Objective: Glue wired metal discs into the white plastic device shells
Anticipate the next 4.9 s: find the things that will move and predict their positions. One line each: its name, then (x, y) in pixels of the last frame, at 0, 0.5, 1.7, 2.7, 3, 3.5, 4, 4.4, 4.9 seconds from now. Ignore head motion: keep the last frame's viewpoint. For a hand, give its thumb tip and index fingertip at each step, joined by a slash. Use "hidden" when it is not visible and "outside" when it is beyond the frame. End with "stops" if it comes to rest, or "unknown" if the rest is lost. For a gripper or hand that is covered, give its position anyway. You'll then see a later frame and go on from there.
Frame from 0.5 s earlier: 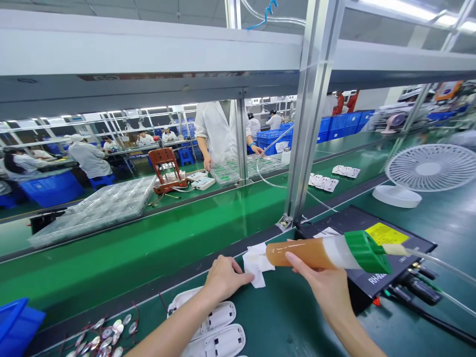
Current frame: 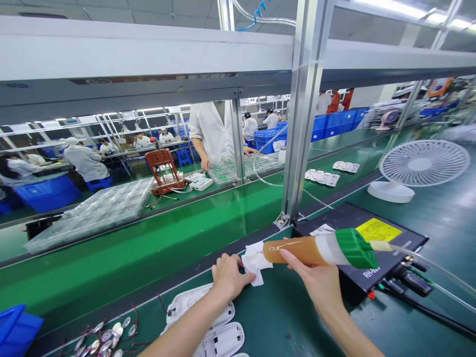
amber glue syringe with green cap: (314, 250) (308, 250) hidden (377, 248) (390, 249) (404, 248) (345, 251) (306, 253) (323, 250)
white wiping tissue: (255, 261) (245, 260) (270, 246) (248, 231) (251, 227) (257, 235) (246, 251) (241, 256) (258, 253)
left hand: (248, 271)/(239, 267) (228, 259)/(225, 262) (253, 224)/(247, 228) (227, 216)/(219, 221) (230, 208)/(224, 213) (232, 237)/(230, 243) (222, 251)/(225, 255) (208, 254)/(213, 260) (248, 250)/(257, 246)

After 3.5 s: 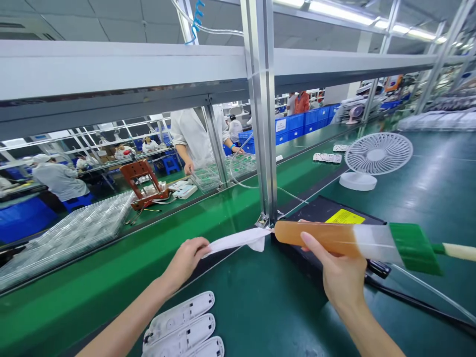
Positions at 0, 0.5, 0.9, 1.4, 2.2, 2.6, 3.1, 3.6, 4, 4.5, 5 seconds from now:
amber glue syringe with green cap: (351, 241) (305, 250) (276, 256) (292, 250) (332, 237) (322, 237) (215, 269) (211, 277) (209, 275) (204, 276) (200, 273)
white wiping tissue: (240, 240) (230, 258) (225, 264) (242, 259) (244, 260) (236, 259) stops
left hand: (212, 247)/(212, 252) (203, 262)/(207, 266) (189, 268)/(194, 273) (229, 258)/(239, 251) (229, 282)/(240, 275) (179, 302)/(191, 288) (161, 340)/(166, 318) (167, 341)/(170, 318) stops

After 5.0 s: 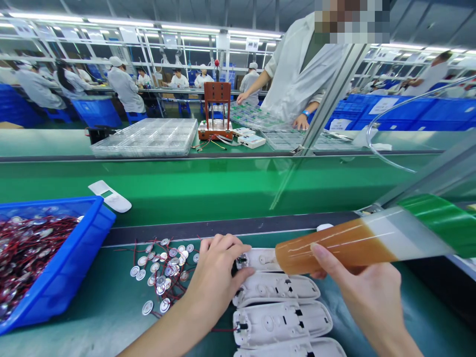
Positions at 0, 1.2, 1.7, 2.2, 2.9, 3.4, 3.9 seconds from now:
amber glue syringe with green cap: (368, 241) (375, 243) (393, 246) (413, 298) (391, 297) (397, 295) hidden
left hand: (249, 268)/(254, 251) (250, 268)/(253, 252) (251, 269)/(250, 250) (251, 298)/(254, 276) (249, 296)/(254, 278) stops
right hand: (316, 243)/(319, 265) (317, 246)/(321, 263) (374, 230)/(363, 235) (348, 286)/(362, 290) (328, 288)/(337, 286) (334, 288)/(338, 285) unknown

